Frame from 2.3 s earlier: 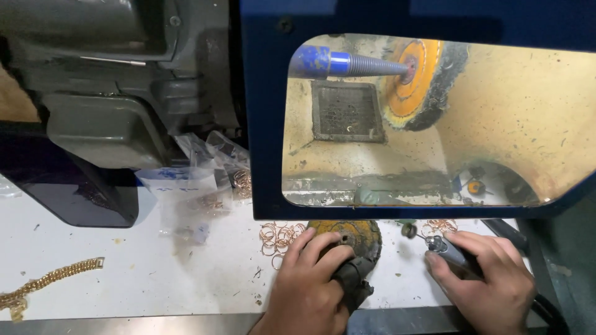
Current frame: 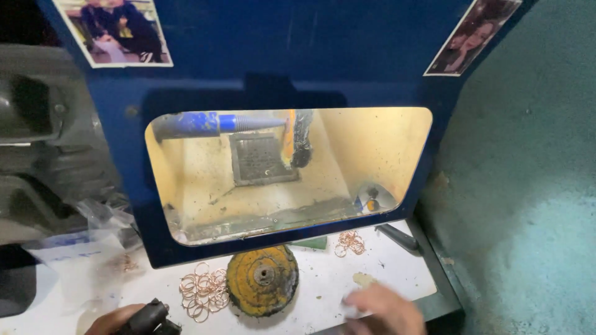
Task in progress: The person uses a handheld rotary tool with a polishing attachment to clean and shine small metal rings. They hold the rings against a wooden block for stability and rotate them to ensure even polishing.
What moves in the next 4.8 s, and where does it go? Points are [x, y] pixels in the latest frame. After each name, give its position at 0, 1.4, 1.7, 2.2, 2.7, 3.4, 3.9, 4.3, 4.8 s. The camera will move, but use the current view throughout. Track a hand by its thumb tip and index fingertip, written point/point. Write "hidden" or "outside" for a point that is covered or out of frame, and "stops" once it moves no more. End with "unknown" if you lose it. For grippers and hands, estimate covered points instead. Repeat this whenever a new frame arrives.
small rose-gold ring: hidden hidden hidden [266, 292] [268, 282] [273, 292] [276, 299] stops
left hand: [148, 334]/[160, 308] outside/[152, 307] outside/[159, 305] [174, 333]/[165, 309] outside/[163, 309] [265, 328]/[239, 277] [271, 316]/[275, 275] [268, 311]/[275, 279] [280, 321]/[276, 278]
right hand: [346, 315]/[346, 302] [359, 240]/[355, 235] [362, 237]/[360, 231] [274, 286]/[262, 288] [300, 264]/[285, 257] [293, 279]/[280, 296] [313, 290]/[278, 295] [310, 296]/[280, 301] [317, 301]/[281, 301]

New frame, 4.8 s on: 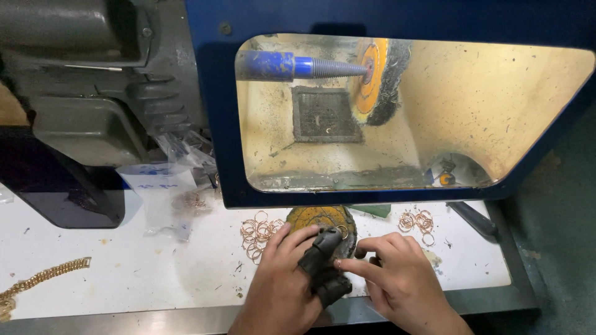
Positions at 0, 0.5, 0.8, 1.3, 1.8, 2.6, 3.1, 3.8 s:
small rose-gold ring: [342, 232] [342, 232] [344, 236] [347, 244] [344, 248] [339, 263] stops
left hand: [339, 282]/[338, 240] [339, 277]/[333, 246] [323, 278]/[330, 248] [328, 280]/[330, 248] [322, 282]/[329, 251] [324, 278]/[328, 251] [320, 286]/[321, 269] [318, 290]/[330, 255]
right hand: [375, 270]/[338, 263] [379, 264]/[345, 259] [345, 237]/[337, 219] [349, 245]/[345, 230] [353, 254]/[349, 237] [351, 266]/[365, 263] [345, 269]/[360, 260] [340, 270]/[355, 261]

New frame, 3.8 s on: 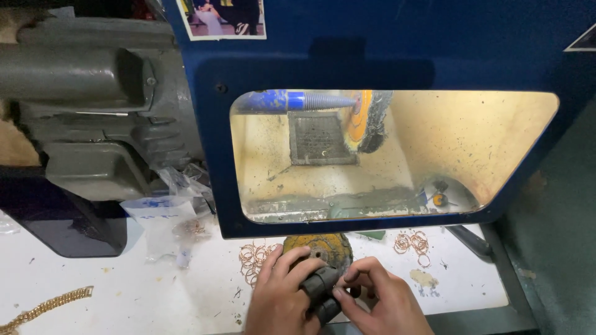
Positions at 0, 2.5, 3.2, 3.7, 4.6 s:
grey handheld rotary tool: hidden [420, 298] [411, 262] [408, 275] [383, 288]
left hand: [315, 315]/[326, 279] [335, 288]/[333, 268] [347, 277]/[359, 265] [335, 308]/[335, 282] [324, 305]/[337, 282]
right hand: [337, 293]/[351, 284] [413, 306]/[422, 283] [406, 272]/[415, 250] [406, 282]/[409, 259] [364, 299]/[370, 274]

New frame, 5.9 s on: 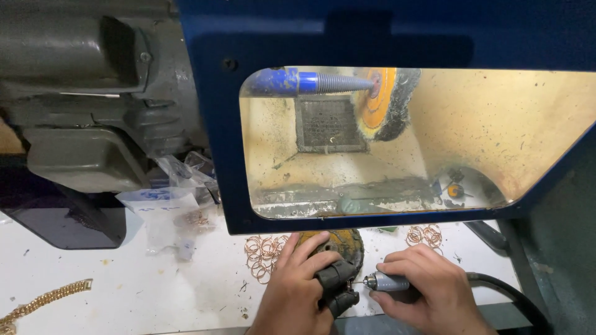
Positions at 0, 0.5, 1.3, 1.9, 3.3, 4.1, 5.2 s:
grey handheld rotary tool: [392, 282] [391, 283] [392, 282] [393, 284] [392, 282] [393, 283] [422, 269]
left hand: [326, 303]/[344, 277] [328, 303]/[344, 278] [340, 298]/[348, 274] [338, 299]/[346, 274] [322, 303]/[342, 278] [339, 295]/[351, 274] [353, 295]/[347, 274]
right hand: [372, 295]/[381, 270] [371, 295]/[380, 271] [375, 296]/[380, 268] [374, 296]/[379, 270] [372, 294]/[381, 270] [373, 295]/[382, 271] [401, 270]/[419, 254]

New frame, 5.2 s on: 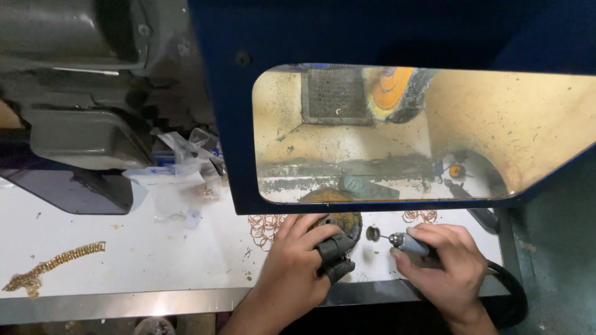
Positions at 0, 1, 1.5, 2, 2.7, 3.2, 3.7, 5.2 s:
grey handheld rotary tool: [414, 246] [414, 244] [470, 244] [454, 239] [443, 242] [411, 245] [382, 240] [444, 223]
small rose-gold ring: hidden hidden [428, 230] [426, 233] [419, 236] [386, 245] [338, 252] [346, 252]
left hand: [348, 267]/[344, 248] [286, 256]/[270, 222] [312, 266]/[302, 237] [316, 270]/[314, 244] [318, 271]/[315, 240] [313, 273]/[319, 248] [321, 271]/[320, 241] [345, 268]/[331, 230]
right hand: [394, 246]/[413, 233] [397, 241]/[416, 229] [448, 243]/[468, 218] [430, 239]/[444, 219] [420, 243]/[433, 221] [386, 251]/[396, 229] [364, 246]/[362, 219] [421, 223]/[434, 202]

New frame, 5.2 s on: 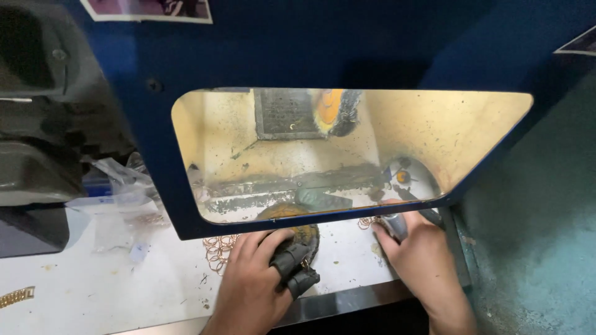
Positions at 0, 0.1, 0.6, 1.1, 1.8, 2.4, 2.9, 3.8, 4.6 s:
grey handheld rotary tool: [396, 226] [382, 223] [382, 227] [338, 235] [330, 247] [324, 249] [324, 248] [332, 235] [366, 240]
small rose-gold ring: hidden [363, 222] [350, 232] [314, 246] [307, 260] [303, 263] stops
left hand: [306, 280]/[290, 243] [299, 280]/[290, 240] [312, 277]/[290, 238] [307, 276]/[290, 241] [297, 275]/[289, 245] [291, 278]/[280, 246] [293, 276]/[282, 247] [294, 273]/[284, 242] [301, 277]/[297, 255]
right hand: [375, 228]/[386, 207] [366, 225]/[372, 202] [358, 238]/[367, 230] [319, 245]/[330, 241] [317, 266]/[311, 232] [312, 263]/[306, 236] [309, 262]/[305, 235] [308, 263]/[334, 247] [356, 244]/[369, 223]

